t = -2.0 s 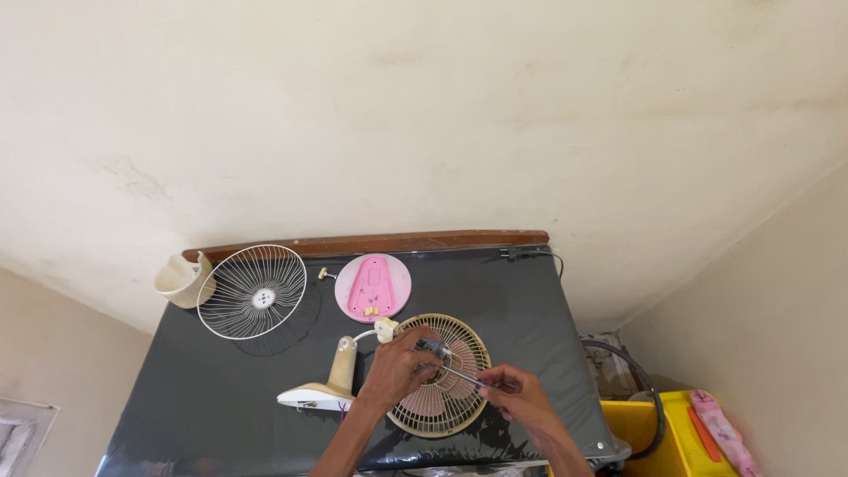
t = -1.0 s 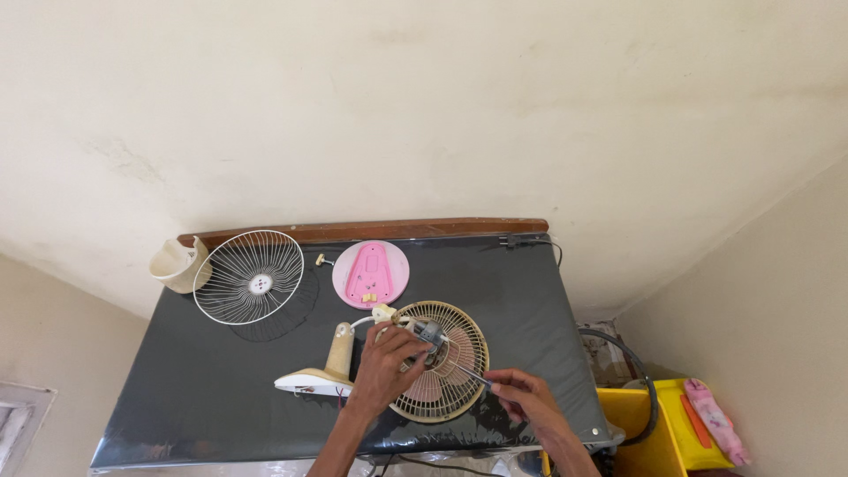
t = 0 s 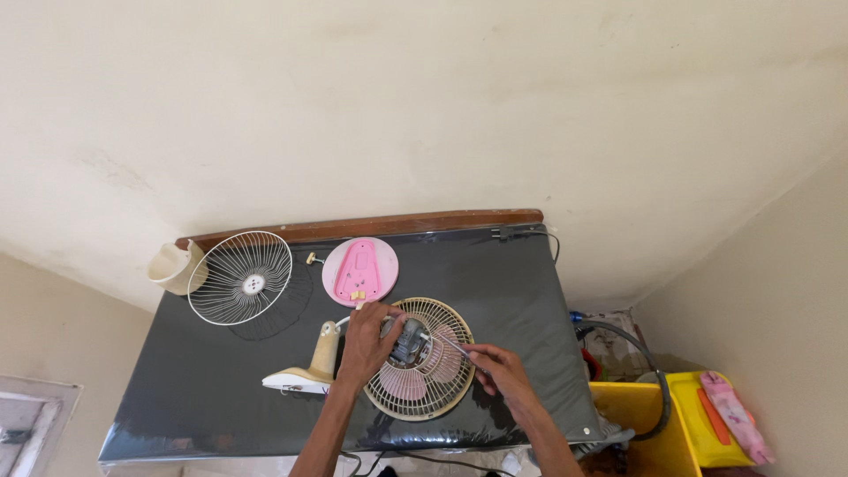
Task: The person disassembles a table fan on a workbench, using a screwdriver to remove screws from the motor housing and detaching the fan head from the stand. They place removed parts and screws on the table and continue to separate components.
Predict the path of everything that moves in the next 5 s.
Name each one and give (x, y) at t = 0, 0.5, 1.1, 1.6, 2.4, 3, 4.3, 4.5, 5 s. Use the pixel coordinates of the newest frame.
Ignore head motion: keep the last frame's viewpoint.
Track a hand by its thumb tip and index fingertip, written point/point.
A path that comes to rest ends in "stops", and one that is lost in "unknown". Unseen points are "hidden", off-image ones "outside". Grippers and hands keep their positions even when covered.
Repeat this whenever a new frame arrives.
fan head with motor and cream grille: (417, 359) (420, 356) (419, 357) (417, 356) (414, 358) (415, 360) (418, 364) (411, 363) (400, 362)
right hand: (471, 354)/(462, 350) (467, 349)/(455, 345) (464, 349)/(454, 345) (462, 350)/(451, 346) (455, 342)/(442, 347) (455, 354)/(445, 347) (455, 348)/(458, 360) (461, 350)/(455, 363) (460, 352)/(453, 369)

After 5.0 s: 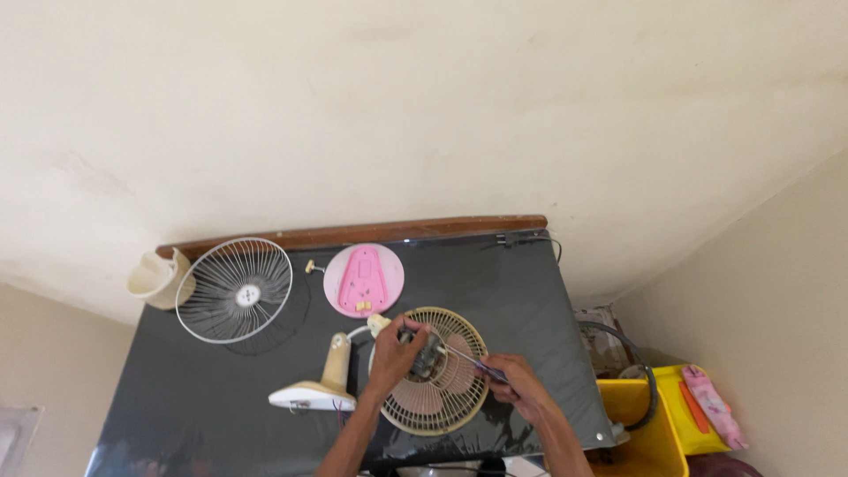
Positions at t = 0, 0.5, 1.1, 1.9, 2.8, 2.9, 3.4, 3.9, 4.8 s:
right hand: (486, 356)/(480, 374) (489, 352)/(482, 367) (485, 356)/(480, 372) (487, 356)/(477, 355) (489, 358)/(482, 373) (481, 363)/(484, 367) (489, 358)/(484, 369) (489, 362)/(477, 370) (501, 361)/(492, 349)

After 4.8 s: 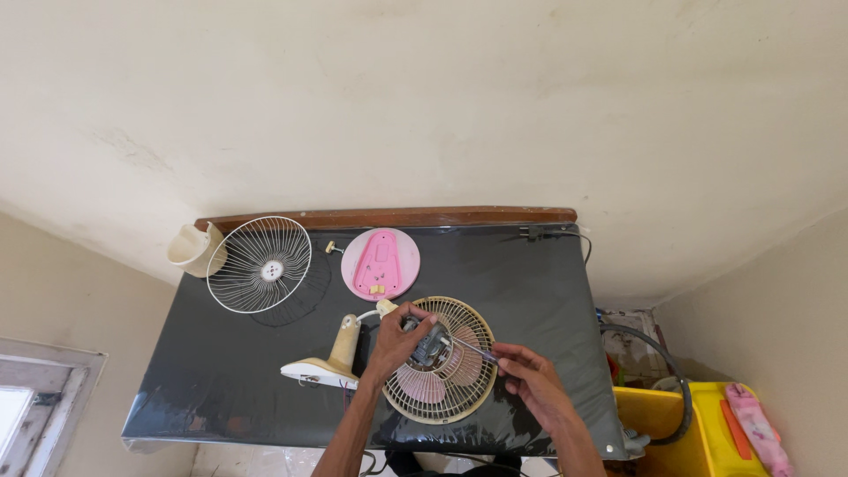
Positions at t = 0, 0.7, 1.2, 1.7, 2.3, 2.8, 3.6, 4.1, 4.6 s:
screwdriver with dark handle: (484, 354) (483, 359) (484, 363) (484, 363) (494, 364) (477, 317) (459, 318) (481, 289) (472, 249)
left hand: (434, 319)/(430, 320) (433, 320)/(430, 321) (436, 322)/(430, 322) (454, 326)/(450, 322) (456, 319)/(447, 318) (415, 329)/(409, 323) (408, 337)/(402, 330) (404, 299)/(403, 287) (434, 263)/(438, 256)
right hand: (501, 363)/(494, 349) (492, 366)/(492, 374) (493, 365)/(486, 369) (493, 369)/(488, 368) (502, 368)/(493, 358) (465, 340)/(461, 335) (453, 336)/(454, 339) (469, 307)/(469, 308) (458, 264)/(459, 263)

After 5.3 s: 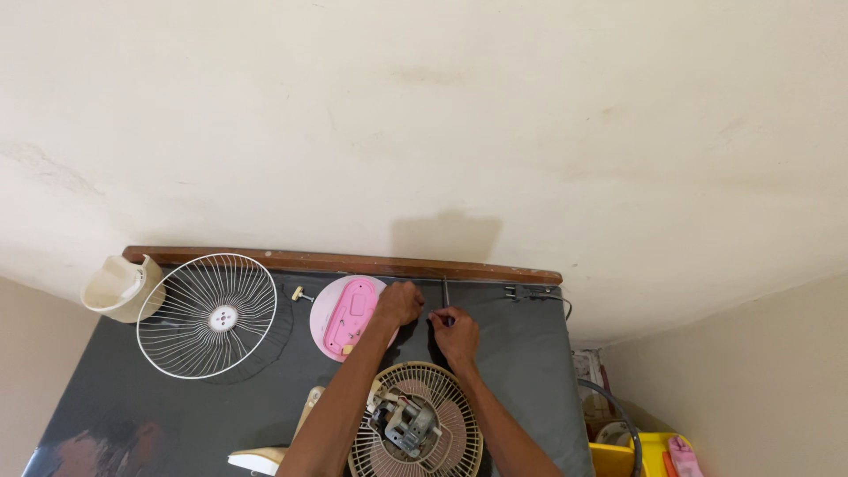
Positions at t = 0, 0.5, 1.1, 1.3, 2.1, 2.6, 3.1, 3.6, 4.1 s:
screwdriver with dark handle: (447, 303) (457, 310) (473, 344) (485, 355) (473, 437) (481, 420) (472, 396) (463, 394) (457, 386)
fan head with motor and cream grille: (415, 427) (415, 427) (415, 427) (415, 427) (418, 445) stops
left hand: (418, 307)/(421, 302) (414, 313)/(416, 307) (418, 323)/(419, 315) (418, 333)/(419, 324) (422, 467)/(406, 434) (424, 452)/(410, 424) stops
right hand: (431, 313)/(437, 313) (448, 324)/(445, 317) (471, 363)/(465, 354) (483, 375)/(476, 364) (473, 446)/(472, 434) (487, 425)/(476, 412) (494, 396)/(464, 396) (487, 392)/(458, 395) (477, 384)/(452, 389)

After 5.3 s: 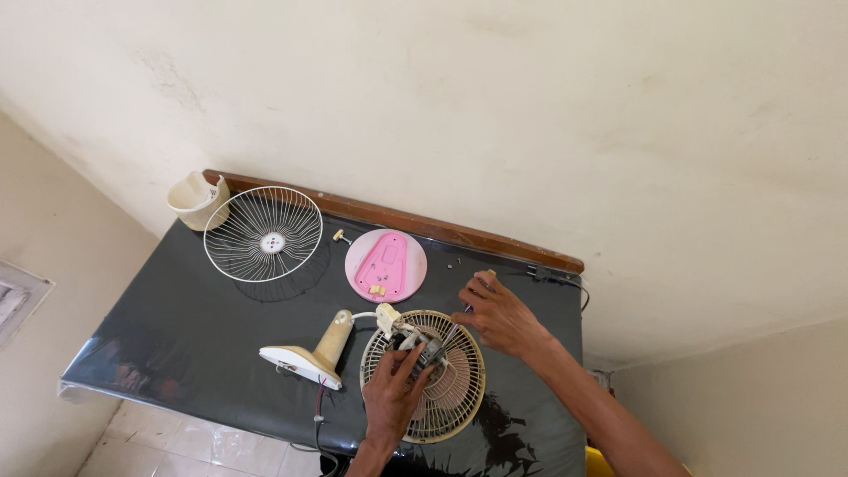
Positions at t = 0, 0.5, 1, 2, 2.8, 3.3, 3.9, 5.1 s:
screwdriver with dark handle: (462, 317) (459, 313) (459, 323) (463, 319) (465, 335) (465, 333) (470, 334) (468, 357)
left hand: (429, 372)/(421, 343) (431, 371)/(421, 342) (433, 373)/(423, 343) (432, 378)/(424, 344) (432, 381)/(424, 346) (434, 380)/(423, 344) (432, 381)/(422, 344) (429, 384)/(425, 375)
right hand: (475, 319)/(454, 320) (468, 319)/(455, 318) (475, 323)/(455, 327) (483, 319)/(458, 322) (468, 334)/(463, 333) (465, 337)/(458, 335) (468, 339)/(466, 332) (453, 361)/(449, 347)

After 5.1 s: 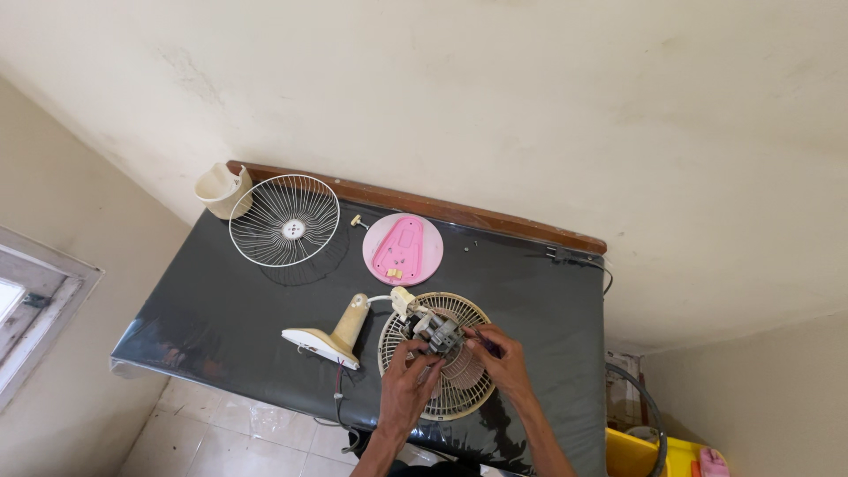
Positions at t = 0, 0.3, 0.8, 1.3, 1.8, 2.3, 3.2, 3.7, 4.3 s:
screwdriver with dark handle: (482, 341) (489, 346) (497, 362) (515, 372) (548, 356) (536, 259) (505, 261) (511, 275) (504, 376)
gray gearbox cover: (444, 337) (447, 339) (459, 353) (475, 377) (495, 359) (489, 263) (474, 265) stops
left hand: (442, 366)/(439, 356) (442, 370)/(440, 358) (447, 377)/(444, 365) (453, 386)/(454, 374) (474, 362)/(478, 346) (477, 260)/(473, 246) (464, 269)/(459, 256) (460, 255)/(455, 244) (419, 375)/(421, 357)
right hand: (467, 343)/(464, 330) (470, 348)/(468, 336) (479, 360)/(476, 348) (490, 376)/(490, 367) (510, 363)/(511, 350) (502, 269)/(507, 265) (485, 271)/(485, 268) (498, 285)/(492, 281) (493, 373)/(492, 360)

